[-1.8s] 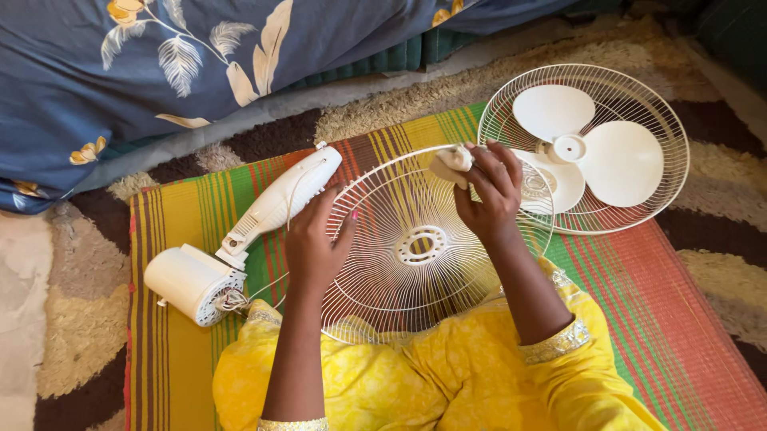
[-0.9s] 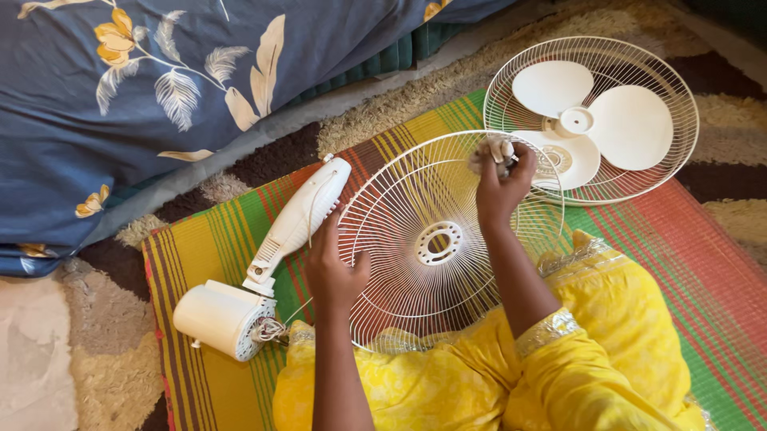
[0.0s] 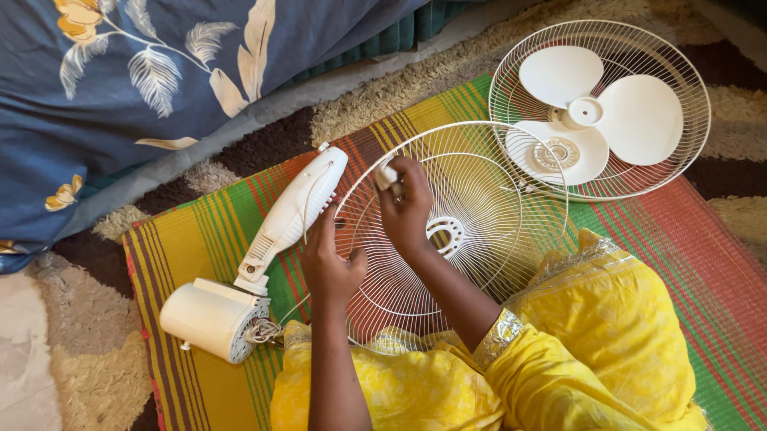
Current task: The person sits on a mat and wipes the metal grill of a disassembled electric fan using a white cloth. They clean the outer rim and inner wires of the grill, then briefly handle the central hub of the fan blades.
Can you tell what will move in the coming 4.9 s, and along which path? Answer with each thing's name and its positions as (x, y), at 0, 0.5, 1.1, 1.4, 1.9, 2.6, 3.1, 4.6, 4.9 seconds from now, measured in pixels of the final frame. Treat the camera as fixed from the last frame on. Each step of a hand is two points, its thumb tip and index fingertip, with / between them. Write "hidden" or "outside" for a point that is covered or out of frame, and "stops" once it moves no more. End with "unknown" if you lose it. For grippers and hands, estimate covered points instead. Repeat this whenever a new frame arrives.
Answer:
crumpled white cloth: (386, 176) (369, 192) (468, 143) (468, 149) (410, 159) (367, 190) (438, 139) (494, 145) (503, 159)
left hand: (353, 248)/(332, 203) (348, 247)/(330, 205) (343, 247)/(328, 206) (343, 248)/(328, 205) (351, 248)/(331, 203) (352, 250)/(329, 207) (350, 249)/(332, 204) (352, 239)/(326, 203) (341, 232)/(315, 205)
right hand: (376, 177)/(385, 169) (373, 207)/(359, 202) (464, 160)/(454, 152) (473, 157)/(468, 149) (401, 164)/(415, 148) (370, 192)/(358, 190) (435, 149)/(429, 144) (500, 157)/(491, 147) (512, 165)/(498, 160)

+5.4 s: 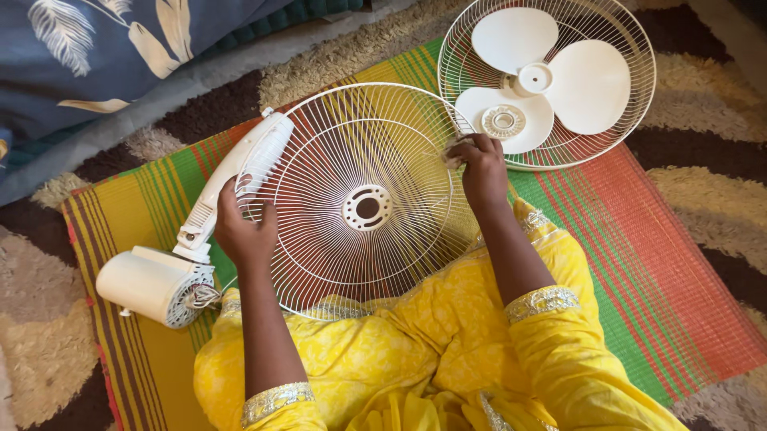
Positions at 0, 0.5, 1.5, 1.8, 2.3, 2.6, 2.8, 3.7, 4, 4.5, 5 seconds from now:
white wire fan grill with open center ring: (367, 207) (361, 210) (393, 194) (399, 192) (396, 189) (394, 191) (396, 195) (411, 195) (405, 196) stops
crumpled white cloth: (455, 153) (455, 143) (463, 107) (457, 112) (455, 107) (452, 114) (451, 116) (451, 104) (483, 111) (477, 116) (394, 146)
left hand: (268, 204)/(235, 179) (250, 220)/(219, 204) (292, 231)/(284, 234) (297, 227)/(282, 234) (305, 168)/(278, 146) (339, 154)/(302, 114) (348, 168)/(302, 125) (365, 163)/(318, 137) (362, 165)/(318, 134) (356, 175)/(315, 136) (355, 181)/(315, 141)
right hand: (465, 158)/(451, 150) (466, 147)/(450, 143) (464, 120)/(459, 102) (455, 124)/(459, 100) (449, 120)/(460, 93) (449, 123)/(454, 106) (446, 120)/(454, 105) (450, 104)/(443, 100) (489, 123)/(481, 108) (469, 120)/(482, 105) (395, 159)/(389, 142)

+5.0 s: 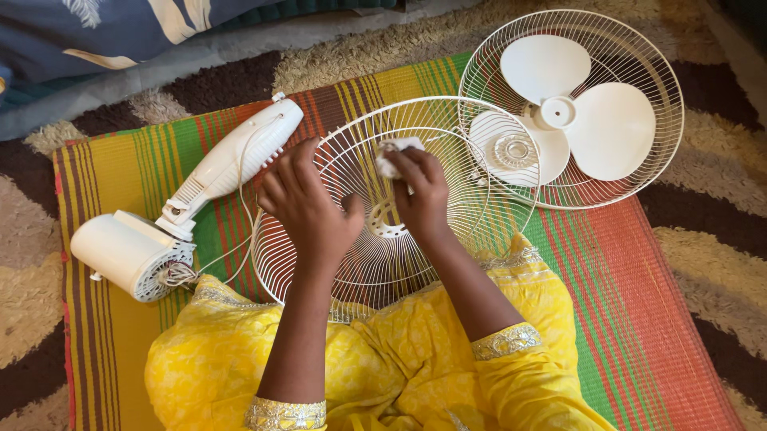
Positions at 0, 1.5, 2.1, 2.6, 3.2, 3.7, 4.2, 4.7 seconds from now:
white wire fan grill with open center ring: (393, 215) (394, 218) (406, 223) (379, 219) (376, 215) (374, 216) (374, 213) (380, 210)
crumpled white cloth: (395, 158) (524, 167) (496, 140) (492, 126) (333, 149) (401, 120) (465, 132) (337, 154)
left hand: (347, 189)/(310, 143) (311, 207)/(268, 159) (295, 215)/(262, 177) (267, 209)/(256, 185) (268, 216)/(252, 183) (268, 209)/(254, 182) (277, 221)/(255, 181) (273, 229)/(255, 179)
right hand: (394, 171)/(390, 154) (525, 170)/(543, 156) (499, 138)/(510, 108) (492, 129)/(513, 122) (326, 141)/(327, 129) (403, 131)/(393, 109) (463, 138)/(472, 112) (329, 162)/(332, 142)

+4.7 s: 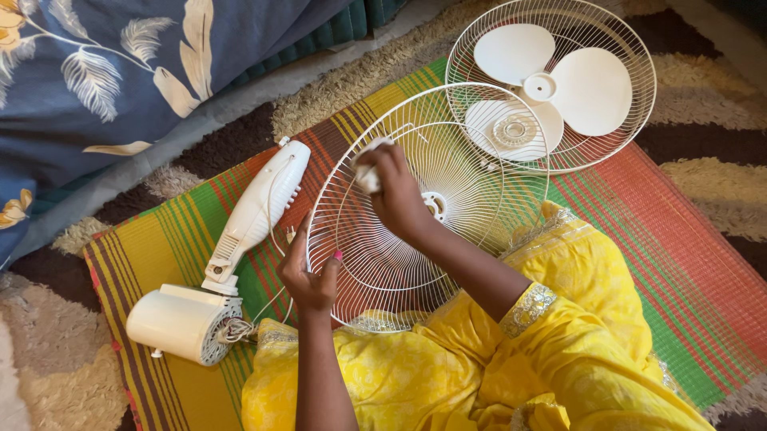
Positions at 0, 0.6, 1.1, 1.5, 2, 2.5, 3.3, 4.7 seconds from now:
white wire fan grill with open center ring: (425, 211) (426, 214) (424, 210) (431, 195) (429, 208) (393, 193) (397, 189) (405, 180)
crumpled white cloth: (370, 171) (442, 136) (549, 151) (561, 138) (582, 154) (528, 149) (446, 182) (423, 202)
left hand: (332, 253)/(305, 211) (333, 249)/(310, 211) (316, 232)/(306, 215) (284, 279)/(292, 246) (281, 239)/(262, 245) (253, 236)/(272, 226) (286, 239)/(270, 224) (349, 241)/(282, 216)
right hand: (364, 181)/(365, 162) (445, 151)/(436, 141) (555, 146)/(554, 139) (587, 124)/(568, 127) (622, 130)/(595, 153) (551, 117)/(533, 137) (452, 188)/(447, 182) (420, 204)/(417, 196)

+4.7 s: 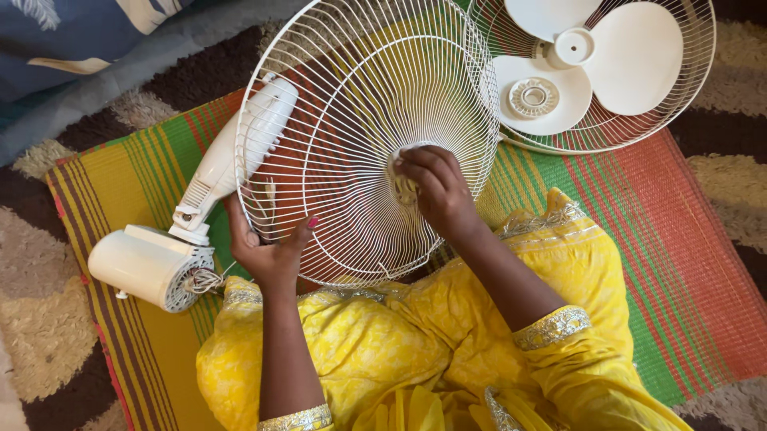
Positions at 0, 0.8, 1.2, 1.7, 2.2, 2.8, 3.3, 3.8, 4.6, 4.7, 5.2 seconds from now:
crumpled white cloth: (407, 175) (425, 188) (399, 210) (340, 249) (363, 229) (374, 219) (332, 240) (398, 189) (334, 219) (337, 216) (392, 184)
left hand: (313, 216)/(240, 178) (307, 211)/(240, 181) (305, 212)/(238, 185) (308, 211)/(251, 187) (310, 211)/(254, 188) (307, 209)/(254, 189) (315, 214)/(265, 190) (315, 211)/(265, 190) (327, 225)/(269, 199) (329, 228)/(274, 201) (319, 225)/(263, 200)
right hand: (404, 176)/(400, 167) (433, 199)/(425, 186) (402, 224)/(393, 207) (351, 271)/(326, 257) (375, 230)/(354, 221) (370, 218)/(369, 203) (342, 259)/(325, 244) (396, 191)/(396, 177) (342, 238)/(328, 222) (346, 231)/(331, 216) (395, 190)/(380, 188)

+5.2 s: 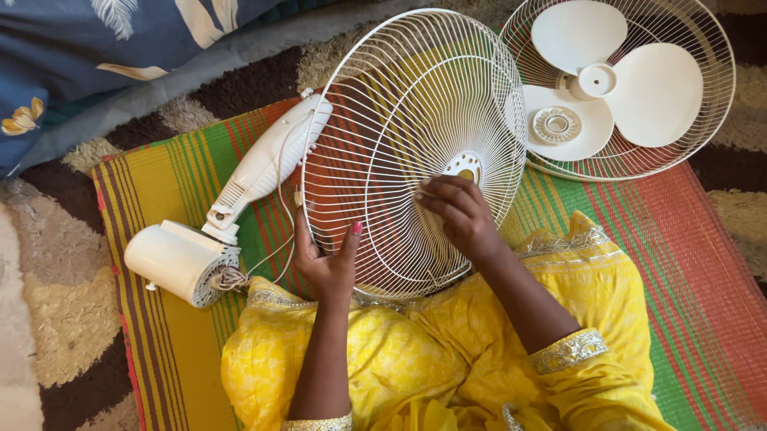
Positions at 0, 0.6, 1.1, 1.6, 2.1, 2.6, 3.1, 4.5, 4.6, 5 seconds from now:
white wire fan grill with open center ring: (428, 162) (444, 161) (446, 161) (435, 167) (446, 162) (471, 179) (437, 205) (427, 187) (429, 187) (438, 186)
crumpled white cloth: (425, 192) (393, 193) (421, 182) (454, 184) (422, 176) (474, 47) (395, 123) (354, 219) (353, 213) (333, 172)
left hand: (356, 224)/(305, 199) (370, 226)/(327, 196) (372, 230)/(332, 199) (348, 222)/(323, 202) (349, 227)/(317, 201) (356, 245)/(335, 206) (319, 226)/(299, 189) (305, 208)/(281, 177) (307, 209)/(284, 178) (314, 214)/(290, 185)
right hand: (427, 197)/(414, 194) (391, 215)/(379, 205) (421, 204)/(409, 193) (454, 195)/(444, 190) (422, 192)/(409, 189) (503, 40)/(485, 15) (398, 112)/(389, 93) (360, 255)/(337, 234) (359, 250)/(333, 232) (350, 196)/(326, 174)

